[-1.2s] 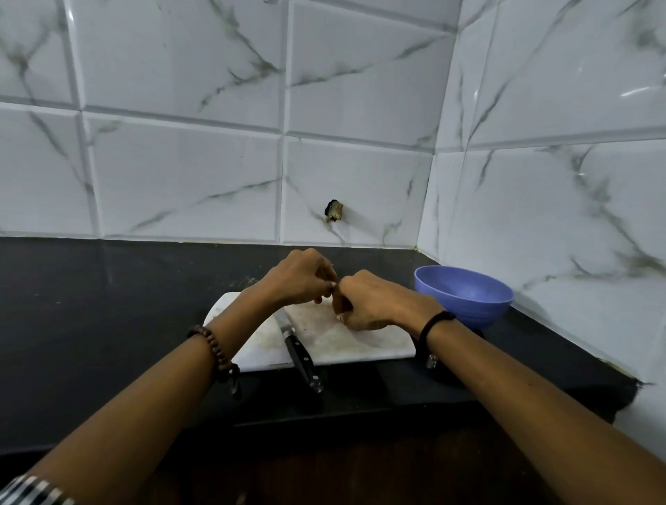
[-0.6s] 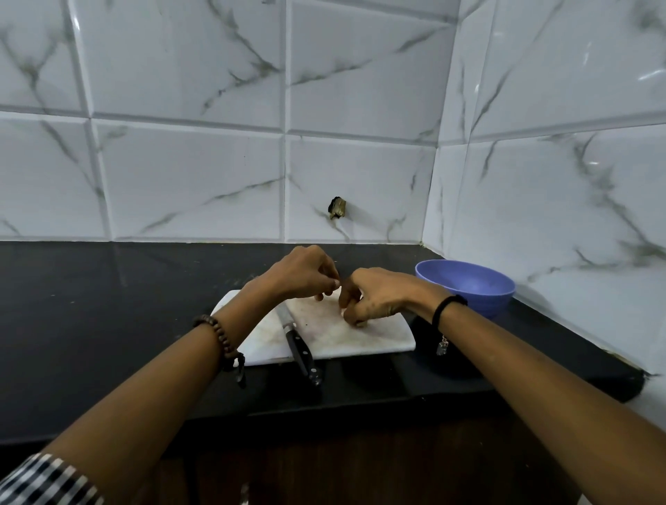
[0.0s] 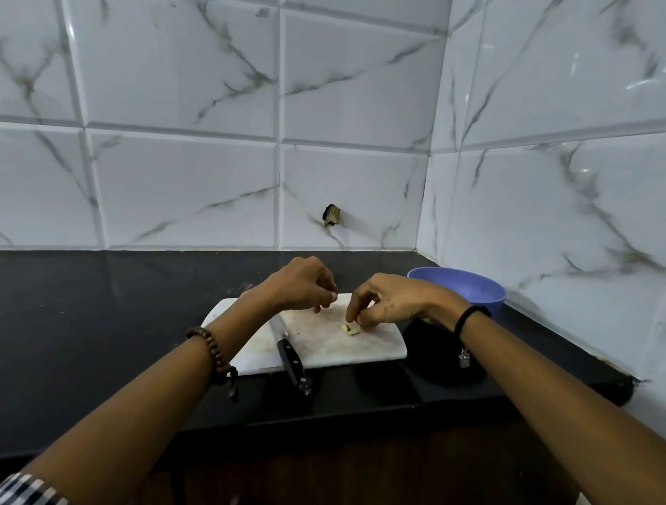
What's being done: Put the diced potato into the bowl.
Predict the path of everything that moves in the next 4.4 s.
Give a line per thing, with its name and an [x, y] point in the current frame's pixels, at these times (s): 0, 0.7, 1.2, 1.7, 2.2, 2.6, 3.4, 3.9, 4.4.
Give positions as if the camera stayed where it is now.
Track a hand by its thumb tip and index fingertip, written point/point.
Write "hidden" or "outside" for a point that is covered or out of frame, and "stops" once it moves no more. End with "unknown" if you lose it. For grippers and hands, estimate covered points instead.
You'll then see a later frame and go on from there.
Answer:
black-handled knife: [286, 349] [286, 349] [286, 349] [286, 349] [286, 349] [286, 349] [294, 345] [330, 339] [376, 333]
pale diced potato pieces: [351, 328] [348, 336] [403, 278] hidden hidden hidden hidden hidden hidden
small brownish potato bit: hidden hidden [351, 324] [351, 325] [355, 289] [424, 263] hidden hidden hidden
left hand: [334, 293]/[334, 295] [330, 288]/[334, 291] [362, 281]/[365, 282] [353, 326]/[352, 317] [358, 286]/[355, 294] [368, 277]/[365, 284] [257, 285]/[259, 281] [278, 297]/[280, 298] [310, 304]/[309, 306]
right hand: [362, 321]/[348, 323] [350, 332]/[342, 331] [406, 276]/[401, 274] [431, 255]/[423, 262] [360, 298]/[352, 283] [427, 266]/[426, 265] [279, 335]/[287, 324] [322, 336]/[329, 330] [361, 319]/[379, 321]

